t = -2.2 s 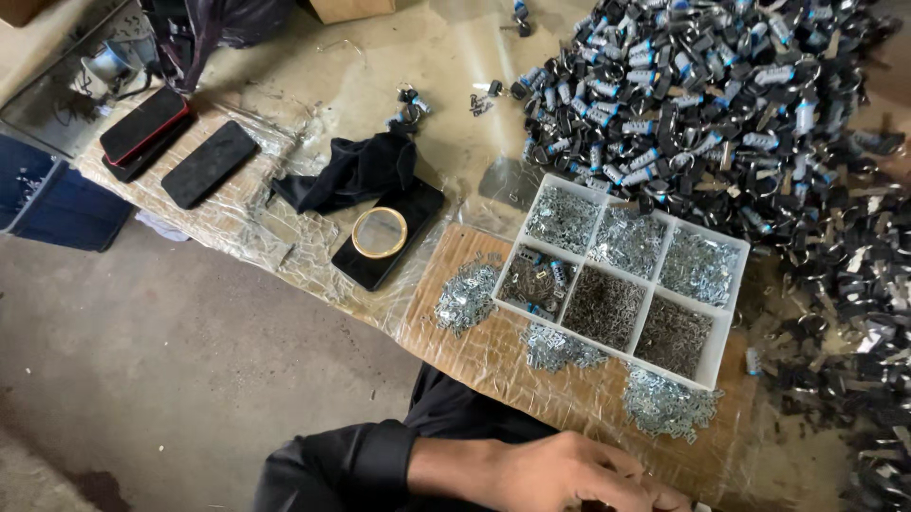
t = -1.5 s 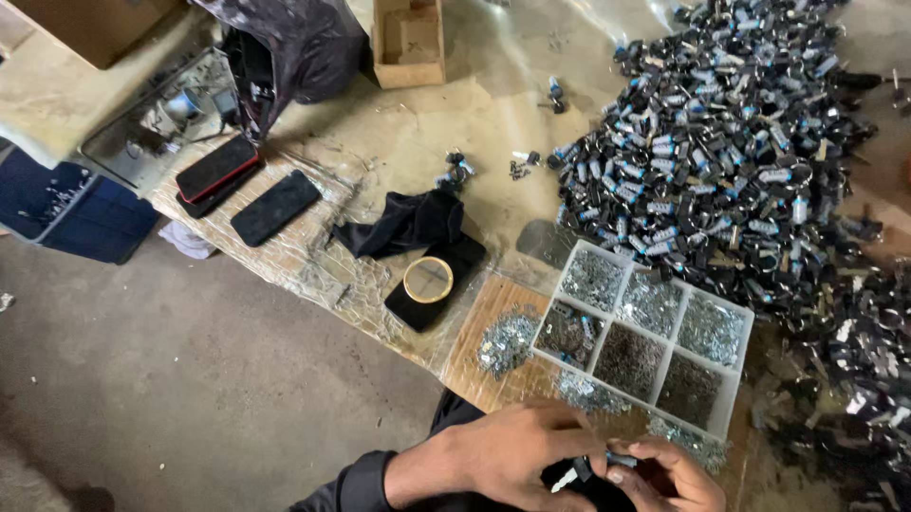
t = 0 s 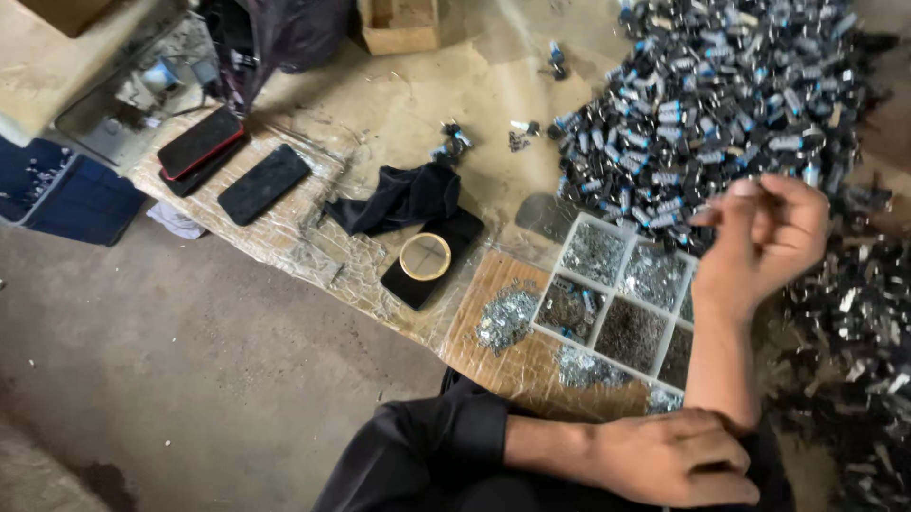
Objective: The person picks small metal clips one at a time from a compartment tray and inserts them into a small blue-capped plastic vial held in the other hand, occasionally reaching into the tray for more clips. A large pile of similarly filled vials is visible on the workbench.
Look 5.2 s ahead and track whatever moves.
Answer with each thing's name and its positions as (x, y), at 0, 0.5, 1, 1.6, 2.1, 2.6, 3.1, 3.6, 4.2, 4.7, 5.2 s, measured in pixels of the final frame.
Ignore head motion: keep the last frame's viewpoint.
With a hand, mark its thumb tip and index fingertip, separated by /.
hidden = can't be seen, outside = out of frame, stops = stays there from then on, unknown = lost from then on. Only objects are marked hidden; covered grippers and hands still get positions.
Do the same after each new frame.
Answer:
blue-capped slotted lock cylinder: hidden hidden hidden hidden (658, 354) (652, 351) (648, 361) (676, 352) (646, 358) stops
left hand: (707, 488)/(738, 484) (594, 464)/(611, 465) (522, 293)/(527, 280) (540, 309)/(554, 291) (620, 344)/(621, 336) (630, 346)/(636, 333) (637, 351)/(637, 340) (629, 330)/(632, 321) (632, 351)/(635, 339) (631, 350)/(625, 334) (632, 349)/(623, 336)
right hand: (752, 177)/(763, 181) (833, 369)/(799, 362) (621, 355)/(644, 336) (628, 358)/(643, 332) (664, 360)/(667, 335) (636, 368)/(668, 336) (631, 369)/(665, 348) (659, 363)/(693, 341) (629, 370)/(664, 350) (622, 370)/(653, 352) (626, 369)/(661, 348)

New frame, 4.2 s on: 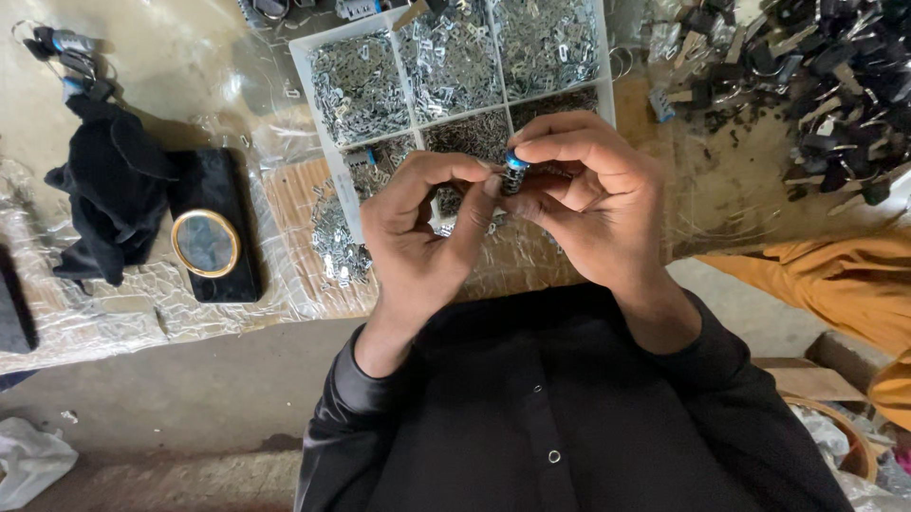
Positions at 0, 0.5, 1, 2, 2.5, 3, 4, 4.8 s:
blue-capped slotted lock cylinder: (514, 174) (508, 178) (510, 172) (510, 162) (516, 154) (512, 162) (512, 154) (518, 151)
left hand: (490, 183)/(483, 170) (486, 187)/(468, 172) (486, 183)/(467, 178) (492, 166)/(485, 157) (486, 165)/(469, 155) (493, 170)/(484, 161) (487, 154)/(477, 152) (490, 156)/(478, 150)
right hand: (508, 197)/(524, 154) (500, 201)/(516, 162) (502, 199)/(521, 153) (501, 184)/(523, 144) (505, 174)/(521, 133) (506, 176)/(518, 143) (504, 175)/(521, 136) (508, 173)/(529, 133)

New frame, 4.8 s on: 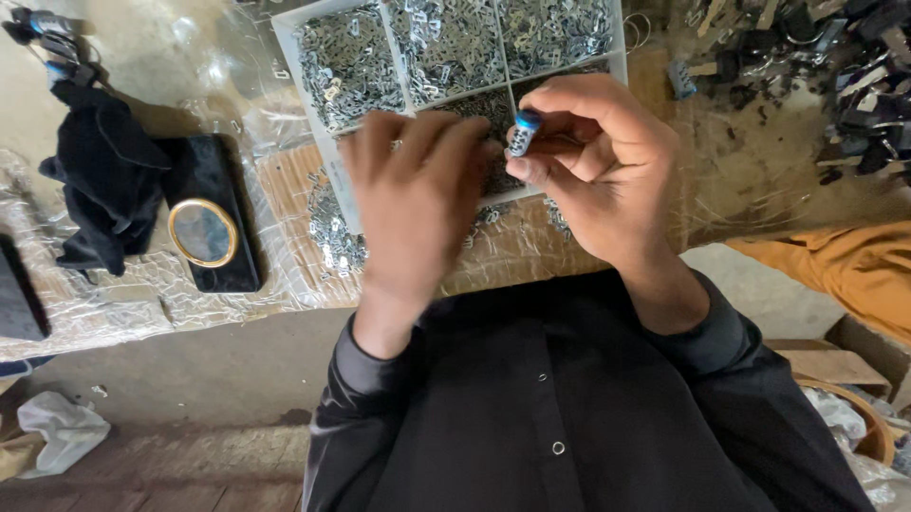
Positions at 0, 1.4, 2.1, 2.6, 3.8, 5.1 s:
blue-capped slotted lock cylinder: (522, 134) (521, 139) (628, 253) (617, 306) (598, 322) (600, 307)
left hand: (492, 140)/(479, 133) (489, 166)/(480, 147) (580, 154)/(600, 137) unknown
right hand: (512, 157)/(533, 115) (511, 161)/(532, 128) (614, 274)/(639, 241) (611, 323)/(633, 296) (590, 346)/(604, 304) (588, 330)/(606, 292)

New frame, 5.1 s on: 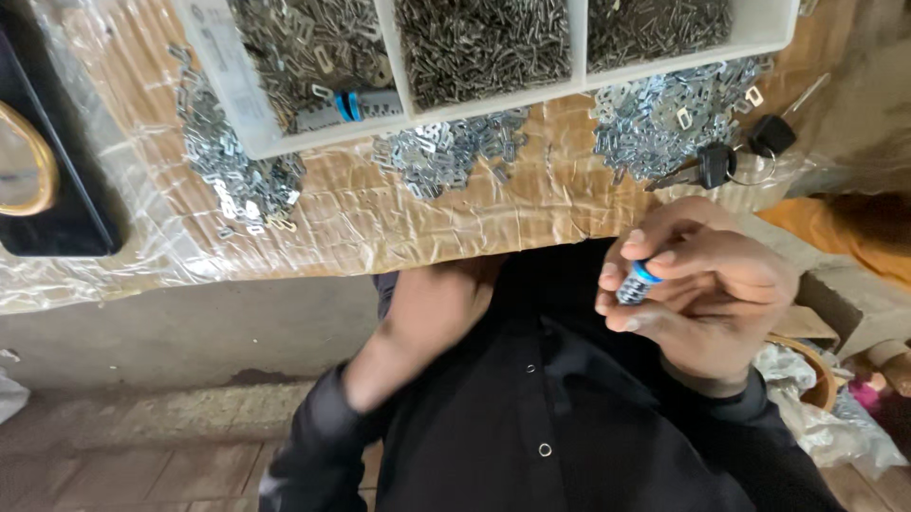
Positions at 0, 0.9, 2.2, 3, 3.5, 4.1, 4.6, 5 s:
blue-capped slotted lock cylinder: (636, 283) (571, 298) (544, 302) (530, 308) (514, 347) (559, 299) (537, 304) (493, 314)
left hand: (493, 275)/(497, 248) (535, 312)/(535, 307) (406, 305)/(403, 324) (505, 308)/(504, 318) (524, 353)/(516, 310) (457, 275)/(461, 276) (533, 336)/(530, 314) (393, 244)/(350, 211)
right hand: (616, 313)/(649, 261) (572, 329)/(580, 272) (545, 333)/(544, 274) (540, 337)/(533, 287) (519, 371)/(506, 325) (558, 337)/(562, 271) (554, 324)/(540, 279) (508, 343)/(491, 286)

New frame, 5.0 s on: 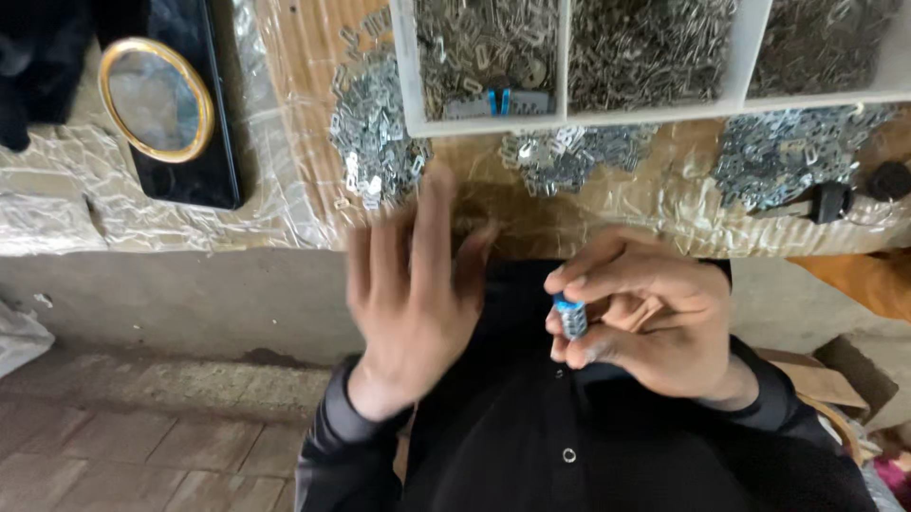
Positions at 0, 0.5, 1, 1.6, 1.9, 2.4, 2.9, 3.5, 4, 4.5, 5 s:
blue-capped slotted lock cylinder: (571, 317) (593, 328) (659, 310) (671, 328) (712, 331) (693, 349) (624, 304) (555, 323) (617, 310) (608, 302) (599, 336)
left hand: (479, 238)/(454, 200) (483, 253)/(433, 186) (606, 313)/(610, 312) (669, 237)/(666, 177) (622, 225)/(644, 164) (609, 257)/(617, 215) (579, 321)/(590, 317) (543, 350)/(552, 341) (487, 246)/(438, 197) (498, 266)/(503, 268) (592, 349)/(592, 316)
right hand: (581, 348)/(573, 290) (600, 362)/(596, 306) (658, 346)/(669, 287) (670, 367)/(677, 303) (701, 360)/(718, 300) (686, 371)/(699, 321) (626, 329)/(637, 278) (557, 353)/(550, 294) (631, 349)/(614, 281) (606, 327)/(612, 266) (610, 361)/(614, 304)

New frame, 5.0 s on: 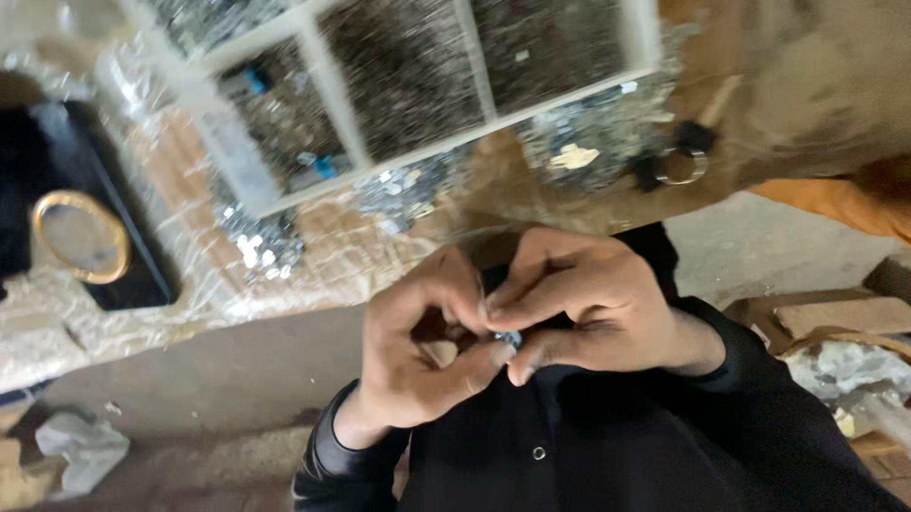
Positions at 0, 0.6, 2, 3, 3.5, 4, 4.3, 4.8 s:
blue-capped slotted lock cylinder: (508, 338) (582, 232) hidden hidden hidden hidden hidden hidden
pair of black-headed keys on a ring: (675, 159) (355, 232) hidden hidden hidden hidden hidden hidden
blue-capped slotted lock cylinder: hidden hidden hidden (251, 136) outside (482, 39) (478, 52) (465, 61)
left hand: (510, 351)/(492, 322) (441, 242)/(431, 214) (306, 131)/(296, 84) (320, 130)/(280, 83) (432, 67)/(406, 58) (428, 87)/(402, 68) (437, 95)/(397, 85) (422, 96)/(376, 85)
right hand: (527, 360)/(511, 306) (584, 243)/(572, 219) (474, 131)/(468, 107) (475, 59)/outside (504, 5)/outside (506, 45)/outside (488, 78)/(481, 4) (488, 74)/(474, 4)

